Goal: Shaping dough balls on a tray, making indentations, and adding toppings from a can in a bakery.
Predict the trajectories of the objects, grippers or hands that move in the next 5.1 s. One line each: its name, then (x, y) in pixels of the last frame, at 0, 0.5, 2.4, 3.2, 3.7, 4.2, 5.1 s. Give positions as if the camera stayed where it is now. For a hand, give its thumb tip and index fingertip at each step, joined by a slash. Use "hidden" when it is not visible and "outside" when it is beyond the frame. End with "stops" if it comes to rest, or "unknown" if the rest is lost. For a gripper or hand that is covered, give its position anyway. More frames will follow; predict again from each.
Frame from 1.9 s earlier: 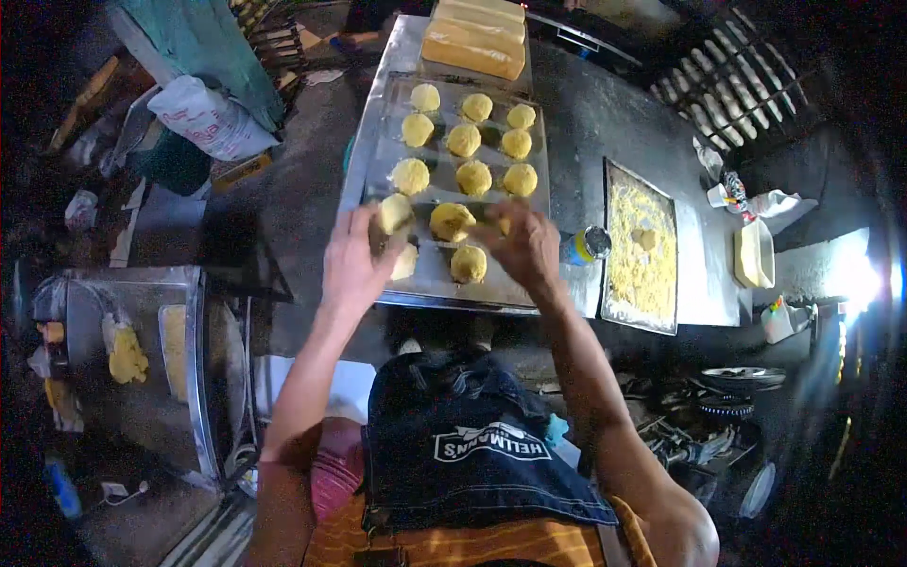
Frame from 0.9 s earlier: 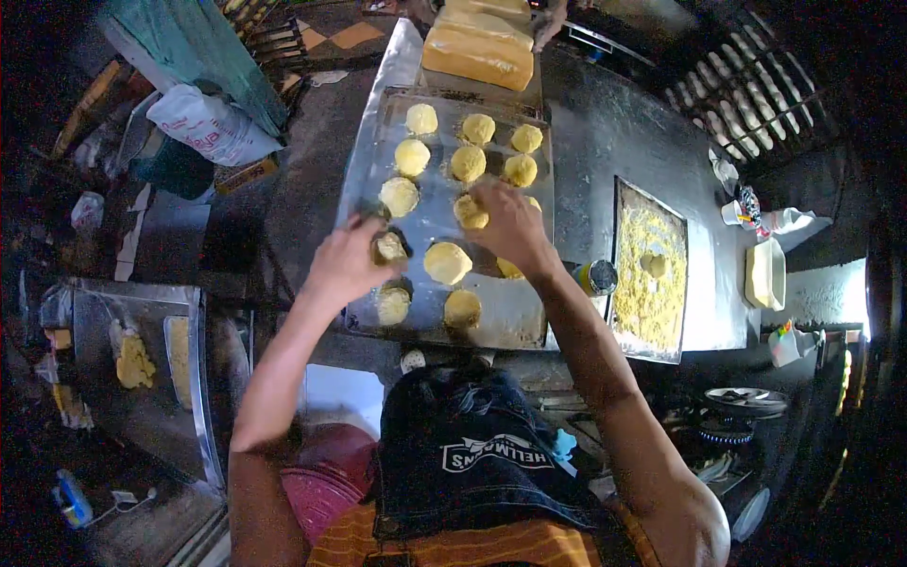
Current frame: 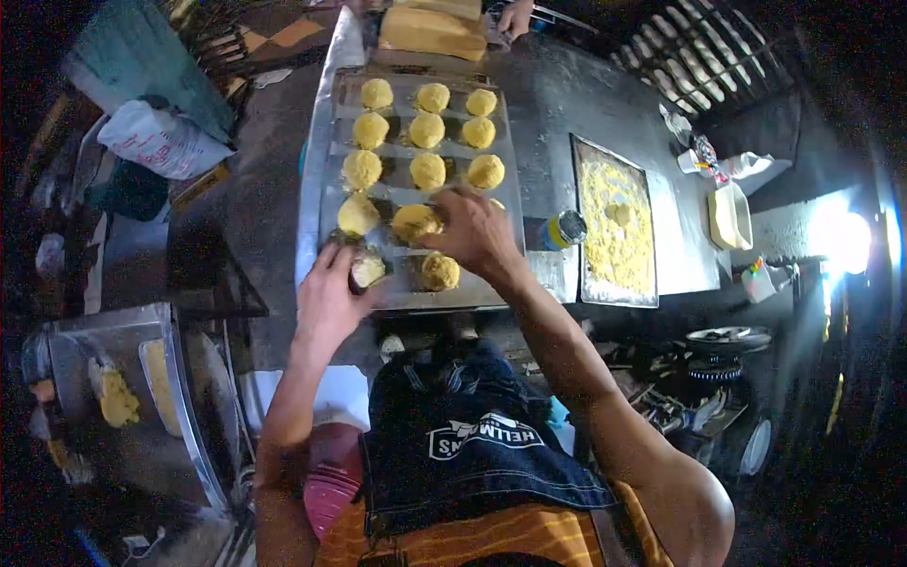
crumb-coated yellow dough ball: (619, 214) (621, 215) (491, 265) stops
left hand: (379, 287)/(354, 254) (358, 308)/(337, 295) (348, 424)/(354, 424) (346, 418)/(346, 417) (363, 435)/(364, 434) (349, 416)/(347, 416) (308, 363)/(304, 356)
right hand: (431, 232)/(443, 200) (610, 212)/(628, 202) (512, 265)/(494, 230) (464, 252)/(438, 227) (391, 272)/(356, 249) (392, 236)/(360, 215) (387, 170)/(368, 129)

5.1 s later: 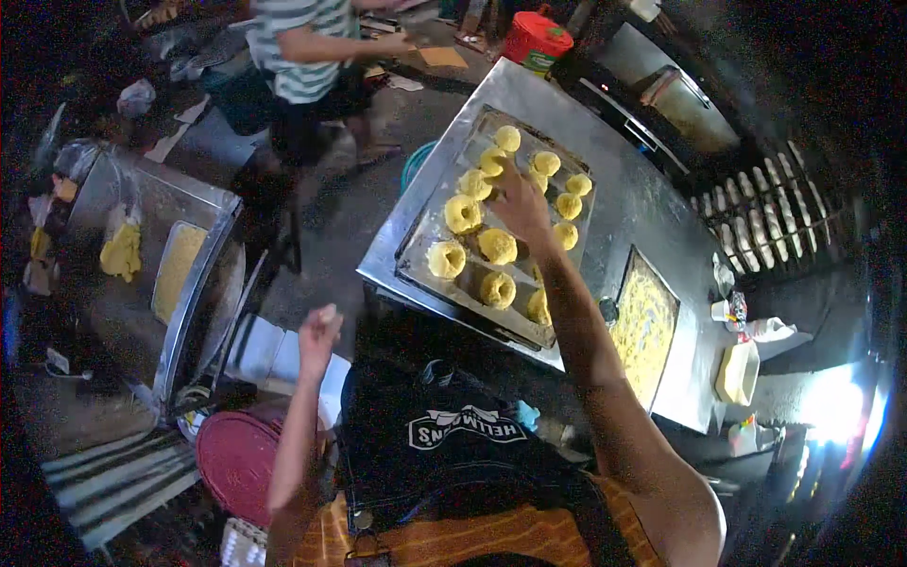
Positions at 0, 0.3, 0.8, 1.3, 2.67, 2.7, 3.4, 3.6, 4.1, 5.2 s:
left hand: (337, 316)/(336, 311) (399, 248)/(394, 234) (409, 261)/(408, 250) (413, 256)/(411, 245) (408, 262)/(405, 251) (405, 263)/(402, 252) (404, 263)/(402, 250) (410, 261)/(408, 250) stops
right hand: (493, 196)/(495, 158) (487, 198)/(482, 158) (511, 175)/(513, 151) (507, 159)/(510, 139) (547, 172)/(547, 146) (544, 171)/(544, 148) (539, 205)/(537, 171) (546, 198)/(544, 172) (541, 239)/(537, 204) (524, 269)/(517, 229)

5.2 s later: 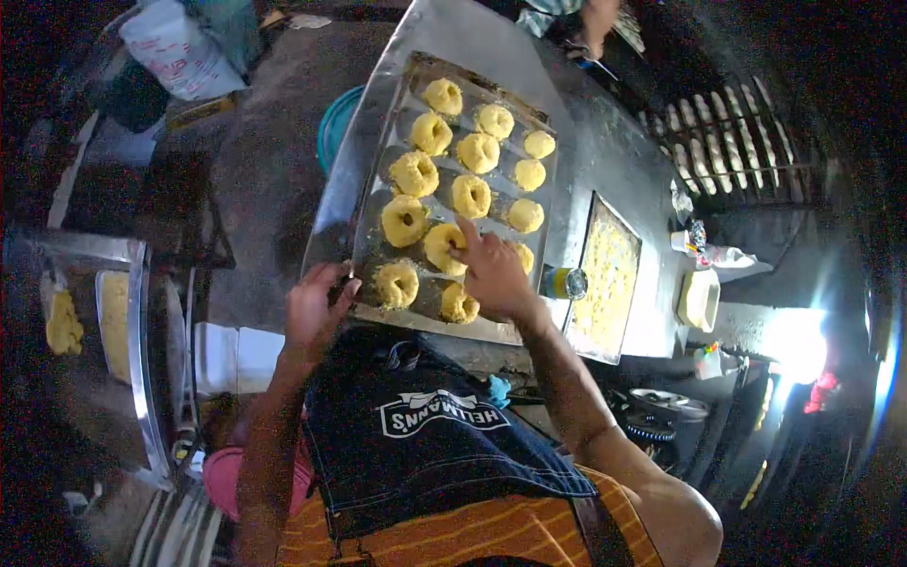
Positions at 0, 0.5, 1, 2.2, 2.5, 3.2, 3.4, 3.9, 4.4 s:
left hand: (353, 284)/(345, 267) (338, 281)/(331, 268) (337, 287)/(330, 267) (343, 284)/(332, 269) (345, 285)/(335, 269) (339, 288)/(333, 268) (345, 286)/(335, 271) (339, 287)/(330, 282) (535, 343)/(541, 323)
right hand: (483, 263)/(469, 216) (548, 282)/(543, 240) (520, 260)/(518, 232) (537, 188)/(536, 156) (521, 175)/(519, 153) (528, 156)/(535, 124) (525, 148)/(529, 123) (579, 218)/(596, 197) (542, 289)/(569, 259)

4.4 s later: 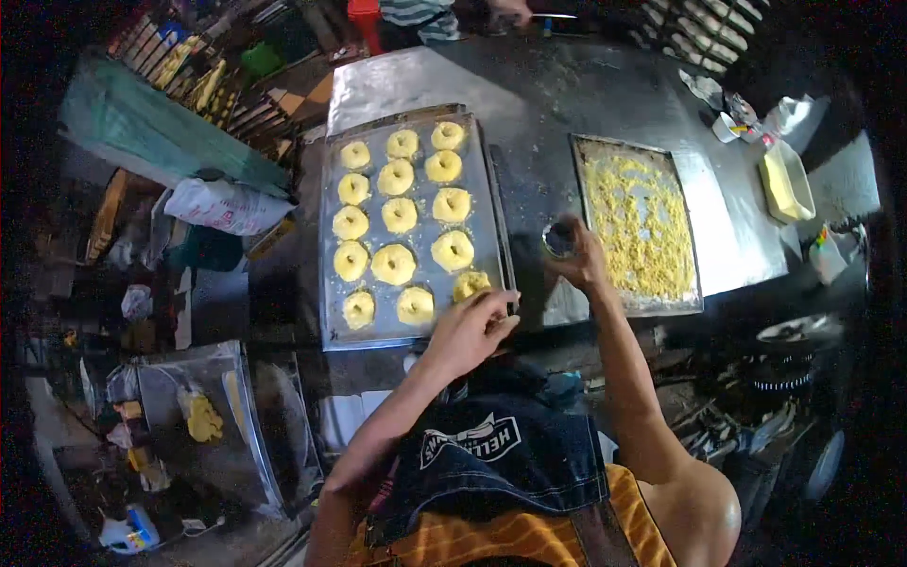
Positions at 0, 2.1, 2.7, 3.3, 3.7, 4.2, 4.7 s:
open tin can with blue and yellow label: (561, 240) (454, 238) (462, 288) (485, 294) (402, 307) (416, 303) (368, 265)
left hand: (506, 322)/(504, 299) (373, 426)/(372, 424) (382, 391)/(379, 394) (388, 415)/(385, 410) (387, 411)/(383, 407) (396, 423)/(392, 420) (385, 413)/(382, 410)
right hand: (542, 262)/(559, 217) (485, 216)/(492, 218) (481, 287)/(532, 239) (518, 265)/(517, 265) (434, 300)/(462, 249) (447, 278)/(476, 253) (390, 257)/(429, 215)

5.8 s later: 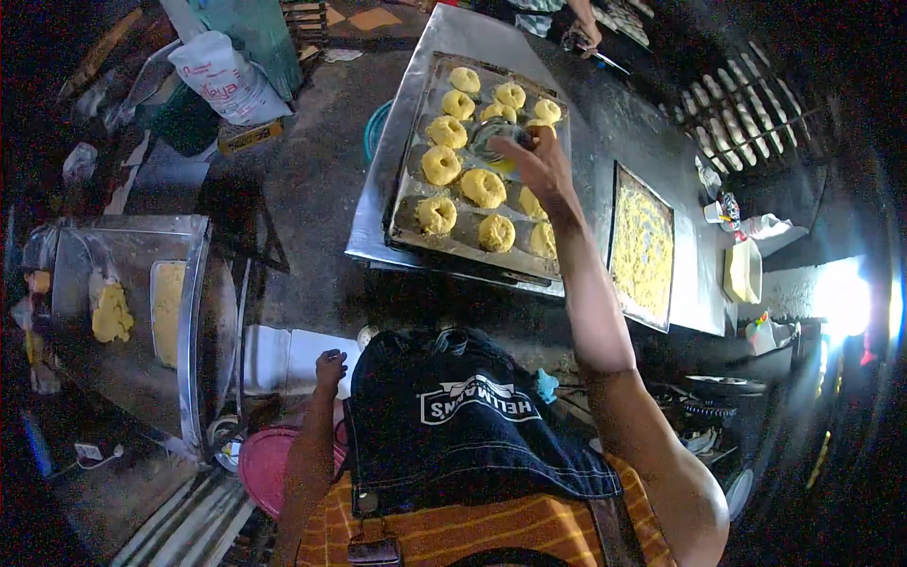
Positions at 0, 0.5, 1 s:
open tin can with blue and yellow label: (502, 145) (483, 129) (494, 155)
left hand: (345, 352)/(340, 347) (342, 370)/(338, 368) (343, 359)/(339, 355)
right hand: (498, 147)/(524, 135) (468, 135)/(513, 116) (499, 142)/(502, 146)

